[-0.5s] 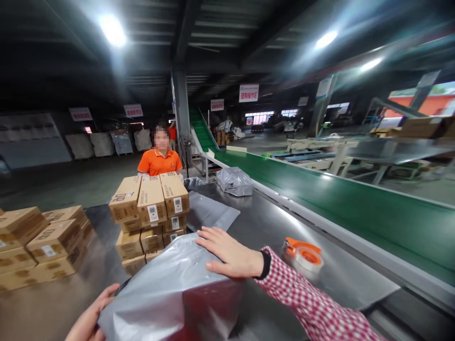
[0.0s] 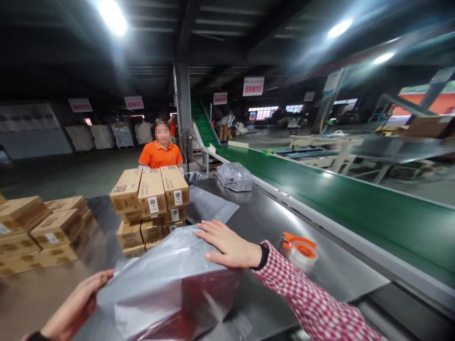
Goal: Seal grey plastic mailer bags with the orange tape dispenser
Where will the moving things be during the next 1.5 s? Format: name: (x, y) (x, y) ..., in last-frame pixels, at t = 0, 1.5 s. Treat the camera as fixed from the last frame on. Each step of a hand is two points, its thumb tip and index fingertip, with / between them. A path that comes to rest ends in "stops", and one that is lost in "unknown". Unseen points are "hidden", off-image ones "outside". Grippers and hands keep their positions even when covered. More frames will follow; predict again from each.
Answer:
filled grey plastic mailer bag: (171, 282) (151, 288)
right hand: (204, 259)/(195, 233) (166, 294)/(165, 275)

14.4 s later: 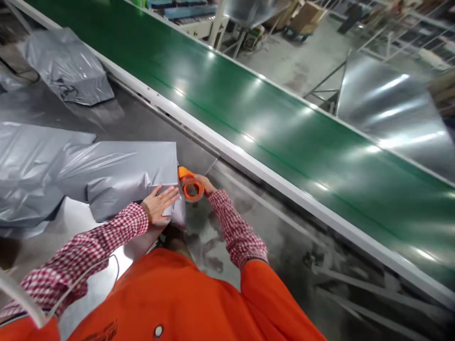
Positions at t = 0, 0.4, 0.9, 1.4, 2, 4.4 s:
filled grey plastic mailer bag: (135, 180) (130, 181) (138, 165) (124, 160) (126, 152) (109, 127)
orange tape dispenser: hidden (176, 245) (176, 191) (175, 152) (166, 202) (174, 216)
left hand: (169, 214)/(179, 195) (167, 215)/(179, 197) (93, 195)/(86, 189) (165, 177)/(164, 162) (133, 174)/(137, 160) (144, 170)/(155, 158)

